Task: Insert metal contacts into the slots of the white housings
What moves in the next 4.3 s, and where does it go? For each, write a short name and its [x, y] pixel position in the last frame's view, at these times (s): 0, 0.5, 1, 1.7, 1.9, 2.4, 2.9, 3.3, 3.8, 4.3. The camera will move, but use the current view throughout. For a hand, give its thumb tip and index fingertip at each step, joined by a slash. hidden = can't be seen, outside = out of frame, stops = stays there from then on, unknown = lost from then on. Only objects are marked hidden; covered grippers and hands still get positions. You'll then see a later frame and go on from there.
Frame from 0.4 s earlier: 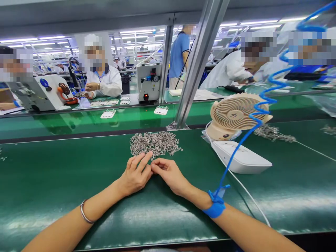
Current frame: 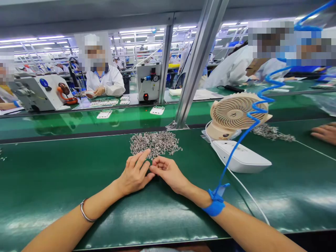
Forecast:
white plastic housing: [240, 156] [240, 156] [240, 156] [260, 158] [262, 161] [174, 179] [174, 197] [180, 193] [170, 185] [172, 184]
left hand: [153, 171]/[149, 165] [147, 168]/[149, 167] [146, 166]/[147, 167] [146, 164]/[147, 165] [146, 164]/[146, 165] [149, 168]/[155, 158] [192, 245]/[177, 207] [196, 230]/[193, 201] [182, 211]/[187, 189] [186, 209]/[192, 190]
right hand: [148, 167]/[153, 167] [149, 166]/[153, 168] [154, 164]/[151, 168] [239, 159]/[234, 159] [243, 160]/[239, 162] [188, 203]/[182, 199] [196, 199]/[191, 204] [203, 184]/[205, 190] [190, 181]/[189, 185] [191, 179]/[187, 182]

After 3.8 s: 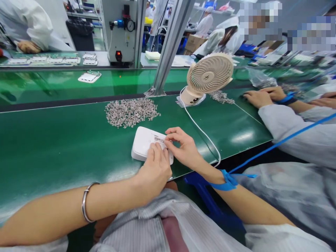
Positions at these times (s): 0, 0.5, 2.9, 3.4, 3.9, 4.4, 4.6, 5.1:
white plastic housing: [152, 146] [153, 145] [9, 124] outside stops
left hand: [161, 164]/[165, 148] [165, 162]/[169, 147] [39, 101]/[11, 116] [130, 129]/[126, 113] [139, 139]/[134, 131] [163, 186]/[164, 158] [166, 194]/[177, 181] [166, 193]/[170, 181]
right hand: [167, 140]/[166, 144] [167, 139]/[165, 141] [159, 114]/[159, 114] [161, 113]/[154, 111] [164, 112]/[157, 112] [152, 120]/[143, 119] [146, 124]/[136, 122] [148, 122]/[139, 122]

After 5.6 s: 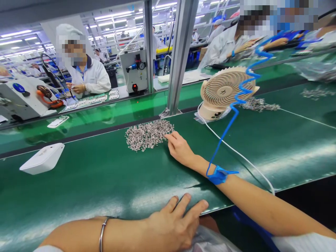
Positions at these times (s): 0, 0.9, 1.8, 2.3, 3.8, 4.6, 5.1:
white plastic housing: hidden hidden [268, 128] [241, 133] [191, 179] [174, 175] [174, 175]
left hand: [196, 232]/[198, 215] [196, 230]/[199, 215] [197, 230]/[199, 215] [192, 231]/[196, 215] [170, 177]/[168, 161] [183, 198]/[183, 182] [184, 198]/[184, 178]
right hand: [169, 140]/[162, 140] [172, 139]/[168, 140] [174, 140]/[175, 141] [207, 130]/[205, 129] [217, 184]/[215, 193] [187, 168]/[184, 172] [187, 168]/[185, 173]

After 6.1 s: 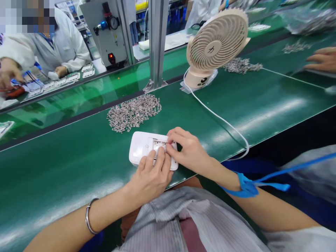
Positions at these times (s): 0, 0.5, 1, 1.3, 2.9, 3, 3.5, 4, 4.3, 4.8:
white plastic housing: [153, 150] [131, 160] [51, 165] [36, 157] hidden hidden hidden hidden hidden hidden
white plastic housing: outside outside [221, 102] [218, 101] [147, 163] [145, 163] [137, 166] [132, 162] [128, 160] [127, 160]
left hand: [171, 170]/[168, 153] [154, 160]/[146, 150] [80, 135]/[77, 144] [78, 132]/[63, 132] [164, 178]/[159, 163] [164, 179]/[157, 164] [161, 178]/[151, 168] [152, 171]/[151, 157] [149, 168]/[146, 159] [150, 169]/[146, 158]
right hand: [170, 143]/[168, 147] [179, 132]/[174, 134] [200, 116]/[220, 102] [208, 104]/[230, 96] [159, 136]/[154, 141] [143, 132]/[139, 134] [134, 128]/[135, 132] [148, 130]/[147, 135] [142, 139]/[143, 143] [141, 142]/[142, 148]

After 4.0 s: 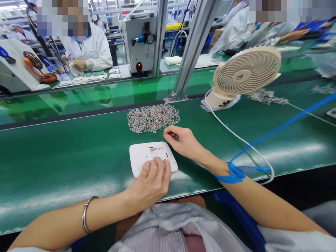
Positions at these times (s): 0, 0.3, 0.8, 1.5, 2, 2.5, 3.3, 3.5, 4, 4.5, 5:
white plastic housing: [153, 159] [148, 157] [148, 157] [146, 156] [135, 158] [82, 153] [82, 153] [82, 153] [82, 153] hidden hidden
white plastic housing: [244, 126] [244, 126] [244, 126] [244, 126] [244, 126] [200, 141] [147, 158] [148, 153] [141, 149] [144, 150] [144, 150]
left hand: [165, 175]/[166, 160] [161, 171]/[159, 161] [162, 172]/[160, 161] [162, 171]/[158, 157] [148, 162]/[148, 149] [140, 156]/[140, 142] [164, 177]/[151, 166] [169, 191]/[167, 165] [150, 166]/[152, 152] [155, 166]/[156, 152] [157, 164]/[156, 151]
right hand: [167, 135]/[165, 139] [161, 142]/[161, 145] [159, 144]/[158, 150] [162, 152]/[155, 153] [173, 131]/[176, 129] unknown

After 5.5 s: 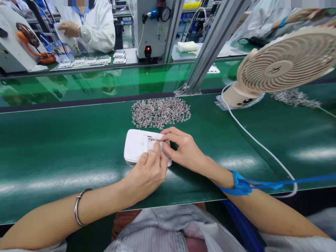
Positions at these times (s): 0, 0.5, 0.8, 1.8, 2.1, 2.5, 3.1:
white plastic housing: [148, 148] [62, 131] stops
left hand: [161, 165]/[162, 150] [127, 142]/[124, 129] [169, 182]/[167, 165] [180, 210]/[190, 194] [181, 207]/[190, 194] [183, 206]/[191, 193] [183, 206]/[191, 193]
right hand: [165, 143]/[160, 144] [162, 135]/[165, 137] [163, 135]/[163, 137] [154, 130]/[149, 129] [154, 133]/[152, 133] [156, 132]/[153, 136] [157, 136]/[151, 138]

